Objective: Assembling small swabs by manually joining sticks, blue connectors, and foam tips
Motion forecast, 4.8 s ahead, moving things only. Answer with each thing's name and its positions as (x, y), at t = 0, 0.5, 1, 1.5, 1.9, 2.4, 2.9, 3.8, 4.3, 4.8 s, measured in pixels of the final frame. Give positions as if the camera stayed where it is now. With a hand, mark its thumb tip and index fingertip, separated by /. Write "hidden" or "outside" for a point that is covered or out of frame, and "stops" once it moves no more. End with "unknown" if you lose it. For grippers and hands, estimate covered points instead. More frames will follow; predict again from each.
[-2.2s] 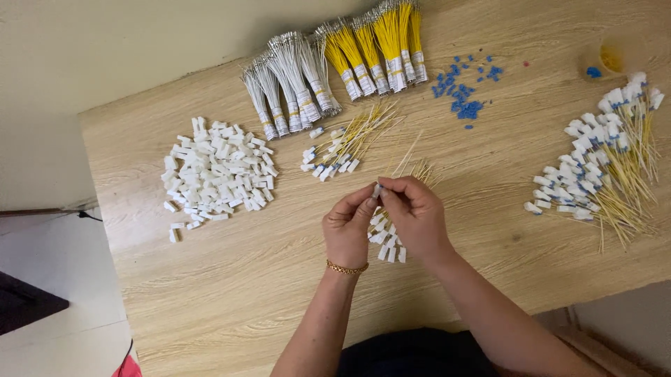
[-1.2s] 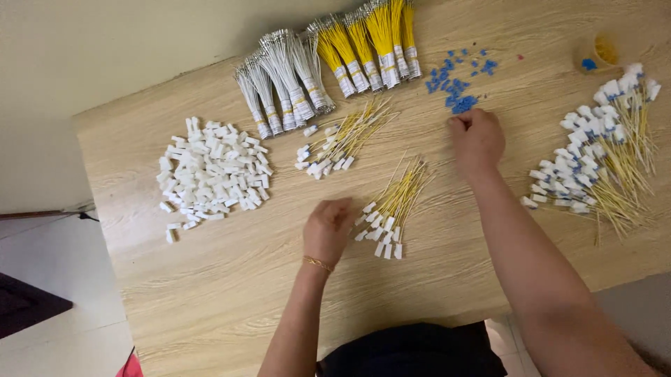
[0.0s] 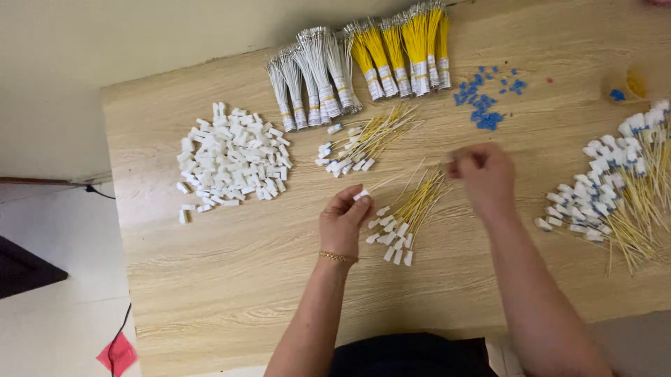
white connector with yellow wires: (363, 195) (352, 190) (380, 193) (390, 188) (387, 175) (378, 167) (367, 174) (349, 187) stops
small blue clip: (451, 158) (427, 174) (393, 188) (393, 182) (388, 168) (377, 165) hidden hidden hidden hidden
small blue clip: hidden hidden hidden hidden hidden hidden hidden hidden (441, 178) (422, 207)
left hand: (367, 200)/(362, 189) (356, 192)/(347, 182) (376, 201)/(371, 185) (387, 196)/(385, 182) (381, 179)/(379, 169) (377, 170)/(376, 158) (348, 180)/(347, 171) (392, 219)/(389, 210) (389, 230)/(388, 217) (382, 236)/(377, 224)
right hand: (460, 158)/(458, 153) (430, 175)/(431, 173) (395, 190)/(394, 179) (399, 186)/(397, 178) (392, 177)/(389, 164) (381, 173)/(377, 159) (489, 158)/(493, 153) (495, 129)/(497, 128) (440, 181)/(445, 174) (422, 211)/(424, 203)

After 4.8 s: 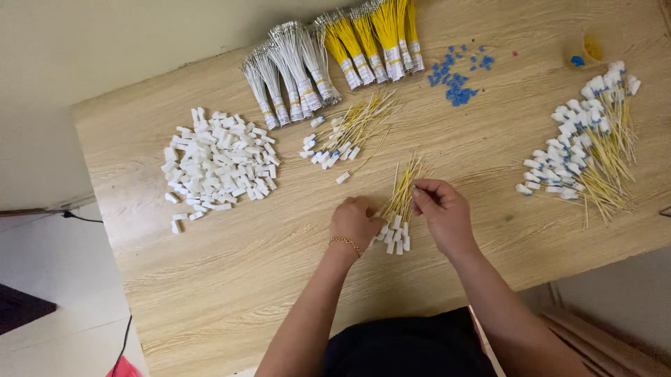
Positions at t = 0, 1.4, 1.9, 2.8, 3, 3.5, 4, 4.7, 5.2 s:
white connector with yellow wires: hidden (377, 144) (380, 147) (380, 149) (388, 151) (392, 154) (396, 159) (389, 160) (369, 150)
small blue clip: (415, 188) (389, 139) (390, 143) hidden hidden (396, 151) (398, 155) (390, 159) hidden
left hand: (379, 221)/(373, 211) (372, 147)/(373, 137) (374, 152)/(373, 142) (377, 154)/(372, 144) (384, 155)/(379, 144) (385, 157)/(383, 146) (389, 161)/(388, 150) (378, 160)/(376, 151) (370, 155)/(368, 149)
right hand: (415, 192)/(416, 185) (389, 144)/(390, 135) (386, 150)/(386, 143) (388, 143)/(393, 141) (392, 148)/(397, 142) (400, 161)/(399, 153) (403, 162)/(400, 157) (399, 169)/(397, 162) (442, 123)/(432, 120)

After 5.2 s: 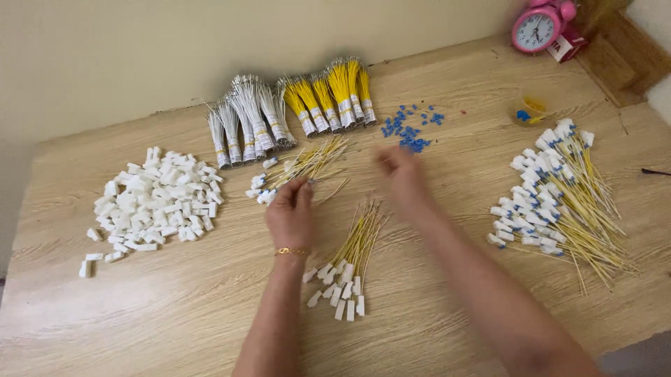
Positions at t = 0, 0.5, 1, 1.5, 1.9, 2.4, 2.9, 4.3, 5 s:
white connector with yellow wires: hidden hidden (324, 268) (321, 202) (324, 190) (311, 187) (331, 197) hidden hidden
left hand: (311, 187)/(309, 180) (332, 275)/(325, 249) (333, 284)/(328, 262) (320, 207)/(319, 192) (318, 196)/(318, 184) (308, 194)/(306, 183) (328, 202)/(323, 189) (326, 248)/(321, 230) (311, 225)/(305, 206)
right hand: (381, 150)/(373, 149) (427, 136)/(429, 132) (433, 145)/(436, 144) (361, 178)/(356, 168) (333, 192)/(334, 182) (339, 186)/(340, 181) (333, 194)/(341, 187) (430, 141)/(431, 136) (360, 195)/(368, 183)

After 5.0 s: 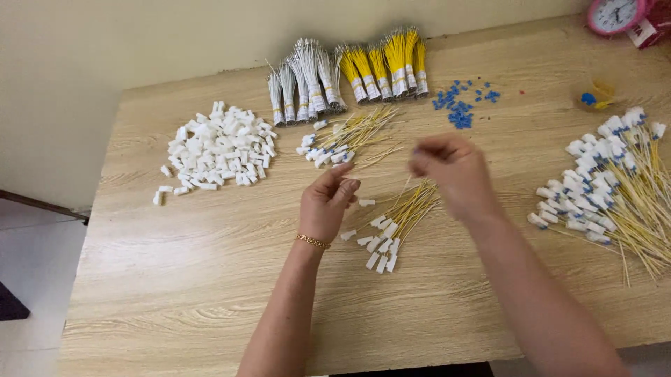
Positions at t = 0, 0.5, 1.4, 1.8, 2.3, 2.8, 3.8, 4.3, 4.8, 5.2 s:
white connector with yellow wires: (347, 178) (361, 173) (372, 173) (379, 176) (377, 174) hidden hidden hidden hidden hidden
white connector with yellow wires: hidden hidden hidden hidden hidden hidden (364, 173) (380, 178) (380, 173) (347, 177)
small blue clip: (416, 152) (382, 174) (382, 170) (385, 169) (379, 169) hidden hidden hidden hidden hidden
left hand: (356, 184)/(352, 165) (357, 177)/(358, 163) (373, 182)/(370, 166) (382, 183)/(378, 167) (376, 181)/(373, 165) (344, 171)/(332, 147) (363, 180)/(363, 172) (383, 188)/(382, 172) (379, 182)/(379, 170) (341, 186)/(330, 161)
right hand: (409, 157)/(418, 147) (380, 172)/(379, 166) (384, 176)/(385, 166) (386, 173)/(387, 165) (385, 179)/(380, 169) (474, 134)/(480, 125) (386, 174)/(390, 160) (384, 169)/(390, 169) (384, 172)/(382, 170) (453, 141)/(458, 135)

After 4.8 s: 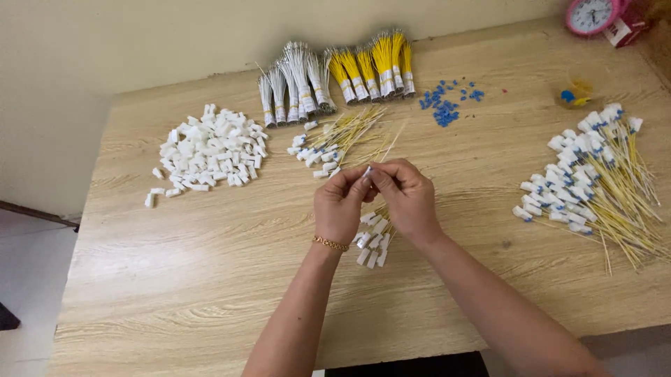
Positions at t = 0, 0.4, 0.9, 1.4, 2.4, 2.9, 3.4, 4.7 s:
white connector with yellow wires: (368, 172) (336, 177) (336, 177) hidden hidden hidden hidden hidden
white connector with yellow wires: (340, 231) (340, 231) (337, 220) (351, 171) (364, 170) (364, 165) (329, 166) hidden
left hand: (368, 180)/(368, 169) (331, 186)/(320, 161) (335, 224)/(334, 218) (352, 176)/(348, 166) (362, 177)/(362, 166) (362, 173)/(363, 162) (338, 173)/(330, 159) (337, 185)/(337, 167)
right hand: (371, 170)/(369, 168) (439, 140)/(444, 134) (445, 129)/(452, 128) (373, 164)/(379, 151) (372, 171)/(364, 161) (371, 171)/(363, 159) (422, 141)/(418, 132) (449, 137)/(448, 133)

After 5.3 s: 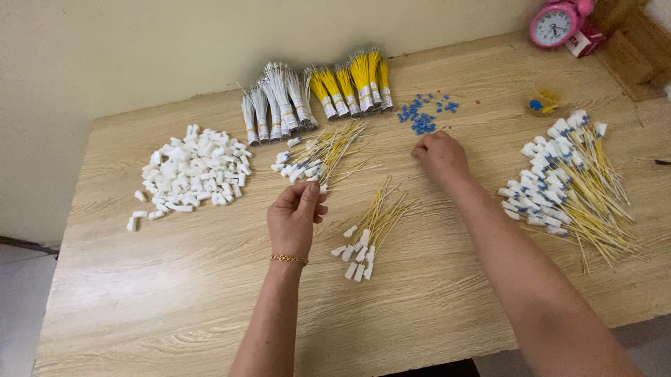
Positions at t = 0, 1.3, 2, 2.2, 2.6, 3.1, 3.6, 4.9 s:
white connector with yellow wires: (321, 188) (332, 184) (333, 178) hidden hidden hidden hidden hidden
white connector with yellow wires: (350, 231) (350, 231) (350, 231) (350, 231) (352, 229) (328, 188) (325, 181) (331, 175)
left hand: (316, 186)/(316, 185) (326, 189)/(329, 181) (327, 181)/(329, 176) (322, 192)/(308, 175) (353, 236)/(351, 224) (326, 193)/(331, 189) (317, 181)/(319, 181) (318, 179)/(322, 173)
right hand: (415, 151)/(418, 150) (337, 180)/(334, 176) (345, 182)/(336, 173) (403, 150)/(403, 138) (418, 149)/(421, 148) (409, 151)/(409, 139) (388, 147)/(387, 140) (342, 184)/(332, 166)

